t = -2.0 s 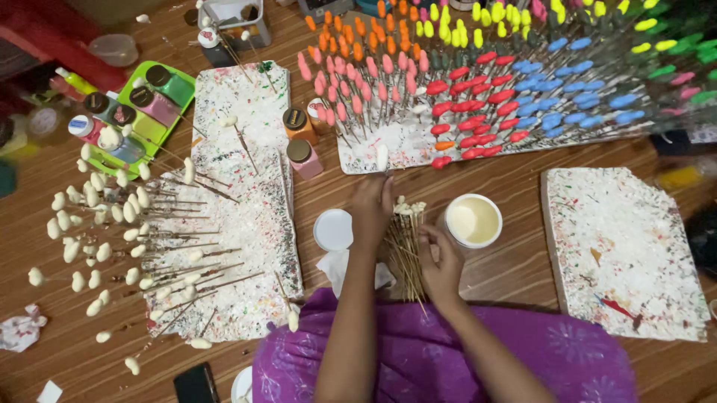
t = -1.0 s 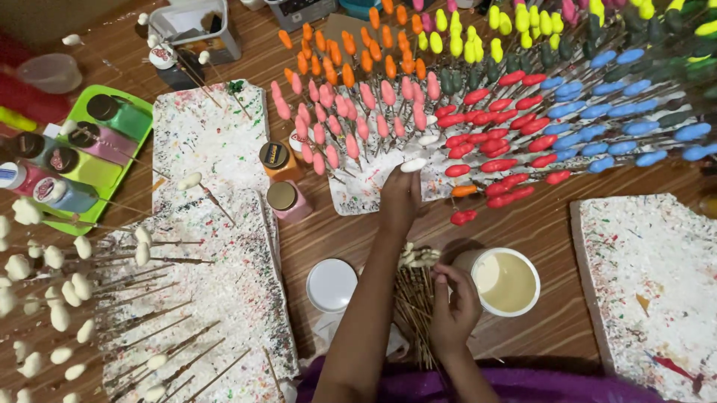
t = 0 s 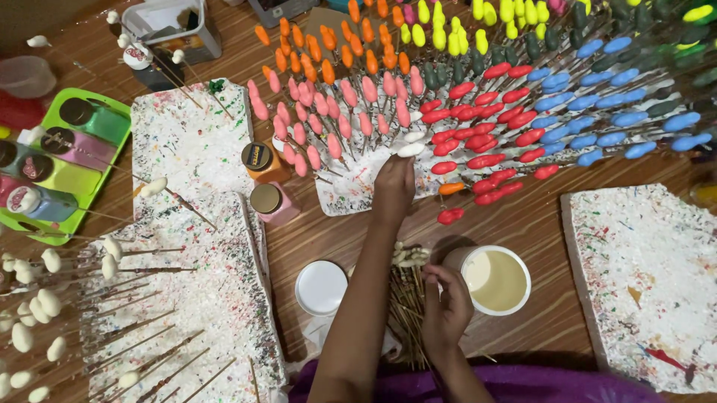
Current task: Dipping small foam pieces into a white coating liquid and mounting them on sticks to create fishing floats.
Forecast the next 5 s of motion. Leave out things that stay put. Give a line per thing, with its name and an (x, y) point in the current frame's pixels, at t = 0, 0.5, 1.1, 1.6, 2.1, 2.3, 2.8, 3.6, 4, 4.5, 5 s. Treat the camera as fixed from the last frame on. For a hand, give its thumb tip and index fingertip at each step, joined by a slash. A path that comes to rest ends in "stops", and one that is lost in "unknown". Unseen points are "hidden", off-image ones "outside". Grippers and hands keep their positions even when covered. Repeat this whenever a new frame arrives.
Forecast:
stick with white foam tip: (406, 154) (413, 150) (413, 146) (408, 151) (404, 126) stops
stick with white foam tip: hidden hidden hidden hidden hidden hidden (370, 270) (452, 272) hidden hidden hidden
left hand: (411, 164)/(412, 155) (415, 168)/(417, 156) (414, 165)/(416, 154) (402, 171)/(398, 165) (372, 238)/(367, 243) (370, 277)/(370, 283) (374, 264)/(373, 271) (457, 281)/(466, 260) (453, 237)/(454, 238) (462, 229)/(465, 238) (469, 230)/(470, 236)
right hand: (430, 279)/(426, 269) (431, 279)/(427, 269) (431, 280)/(428, 271) (436, 278)/(431, 269) (445, 286)/(439, 279) (455, 303)/(449, 295) (453, 305)/(450, 298) (525, 265)/(524, 257) (513, 255)/(512, 248) (502, 253)/(504, 241) (503, 253)/(502, 243)

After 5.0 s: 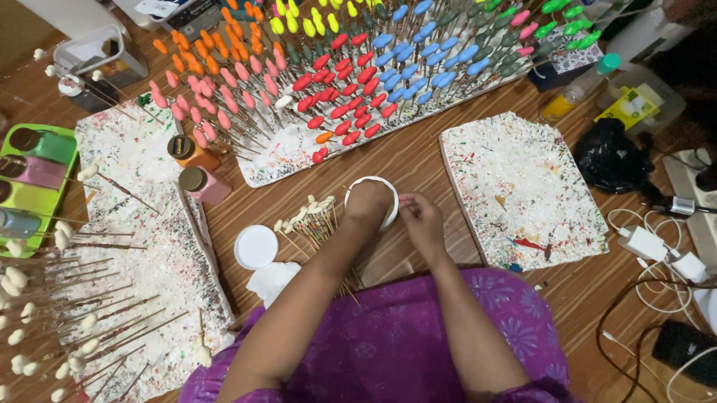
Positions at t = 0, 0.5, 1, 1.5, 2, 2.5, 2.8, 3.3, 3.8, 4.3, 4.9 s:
left hand: (374, 197)/(377, 203) (338, 236)/(341, 233) (341, 257)/(344, 239) (343, 248)/(355, 222) (350, 248)/(356, 231) (349, 247)/(357, 224) (342, 246)/(348, 220) (348, 248)/(351, 228) (352, 249)/(356, 226) (350, 248)/(353, 232) (349, 251)/(348, 238)
right hand: (399, 208)/(398, 201) (400, 208)/(397, 200) (386, 234)/(397, 192) (369, 237)/(391, 190) (365, 236)/(392, 187) (365, 232)/(395, 187) (373, 234)/(396, 189) (380, 236)/(391, 192) stops

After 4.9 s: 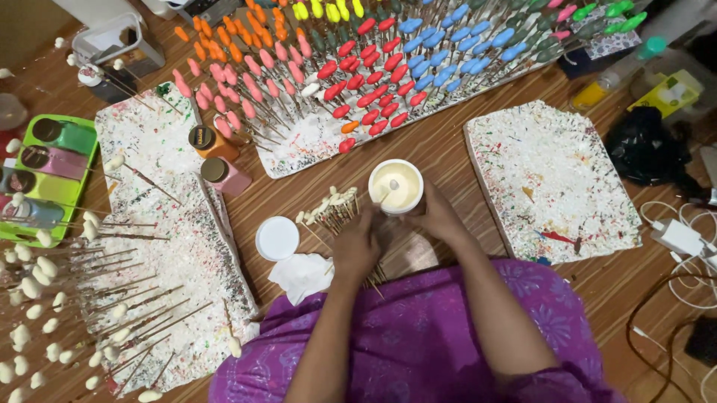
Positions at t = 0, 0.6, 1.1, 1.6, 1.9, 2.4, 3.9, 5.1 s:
left hand: (370, 238)/(370, 225) (374, 233)/(376, 213) (369, 231)/(371, 220) (374, 234)/(376, 216) (376, 237)/(377, 214) (372, 237)/(370, 224) (370, 235)/(373, 217) (364, 219)/(365, 207)
right hand: (402, 222)/(411, 179) (404, 222)/(413, 178) (401, 222)/(412, 178) (397, 221)/(412, 174) (401, 221)/(413, 176) (398, 222)/(413, 177) (401, 222)/(413, 176) (423, 195)/(423, 187)

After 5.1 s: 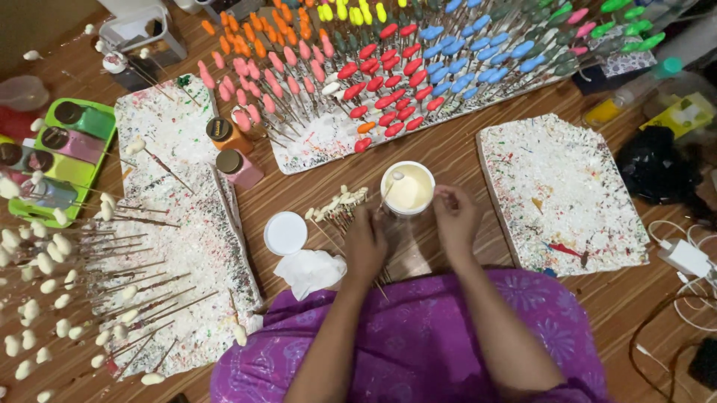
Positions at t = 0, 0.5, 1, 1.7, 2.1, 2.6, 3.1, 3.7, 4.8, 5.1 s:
stick with white foam tip: (381, 203) (405, 211) (408, 213) (425, 206) (429, 220) (428, 226) stops
long stick with cream foam tip: (332, 238) (332, 238) (325, 235) (278, 204) (331, 191) (347, 188) stops
left hand: (377, 219)/(379, 207) (377, 214)/(376, 217) (328, 226)/(319, 231) (258, 201)/(261, 195) (303, 201)/(304, 196) (322, 198)/(321, 195) (324, 198)/(321, 196) (319, 198)/(318, 196) (327, 200)/(324, 198) (327, 200)/(324, 198)
right hand: (436, 198)/(437, 191) (406, 205)/(403, 204) (409, 199)/(408, 197) (429, 189)/(427, 183) stops

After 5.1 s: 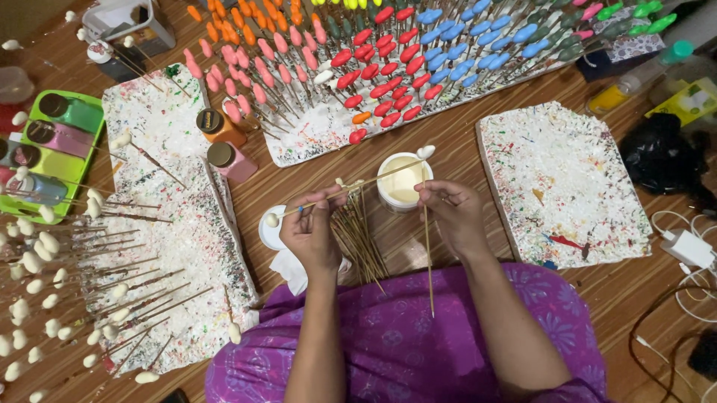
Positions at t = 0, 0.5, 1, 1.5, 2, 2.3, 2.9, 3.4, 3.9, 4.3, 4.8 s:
stick with white foam tip: (427, 229) (427, 230) (428, 230) (427, 230) (424, 220) (415, 209) stops
long stick with cream foam tip: (345, 189) (345, 190) (344, 191) (344, 191) (327, 195) (315, 194) (326, 197) (335, 201) (332, 204) stops
left hand: (321, 200)/(318, 197) (321, 200)/(318, 197) (320, 200)/(317, 199) (321, 201)/(318, 199) (293, 207)/(292, 204) (274, 209)/(273, 204) (287, 211)/(284, 205) (295, 215)/(292, 211) (293, 217)/(290, 212) (293, 216)/(290, 212) (288, 219)/(284, 214)
right hand: (425, 190)/(423, 185) (424, 191)/(424, 185) (424, 193)/(424, 186) (423, 193)/(423, 186) (426, 192)/(422, 186) (421, 199)/(415, 193) (424, 197)/(412, 194) (414, 204)/(408, 207) stops

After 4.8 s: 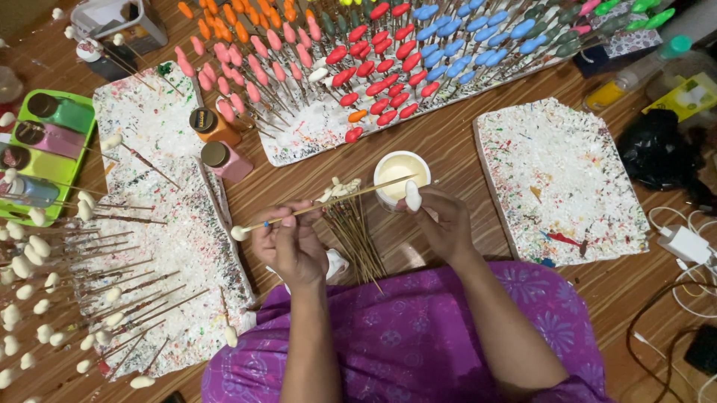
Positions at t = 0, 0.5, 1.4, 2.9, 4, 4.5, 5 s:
stick with white foam tip: (416, 206) (430, 219) (436, 178) (435, 182) (436, 181) (434, 183) (429, 215)
long stick with cream foam tip: (326, 203) (306, 194) (323, 214) (308, 211) (332, 207) (258, 219) (266, 215)
left hand: (285, 218)/(282, 214) (266, 214)/(264, 207) (283, 225)/(278, 223) (265, 224)/(264, 221) (293, 220)/(290, 218) (253, 218)/(250, 214) (261, 214)/(259, 210)
right hand: (410, 204)/(404, 206) (418, 211)/(410, 215) (431, 183)/(419, 182) (430, 179)/(424, 178) (429, 180)/(423, 177) (434, 185)/(427, 181) (446, 178)/(432, 175)

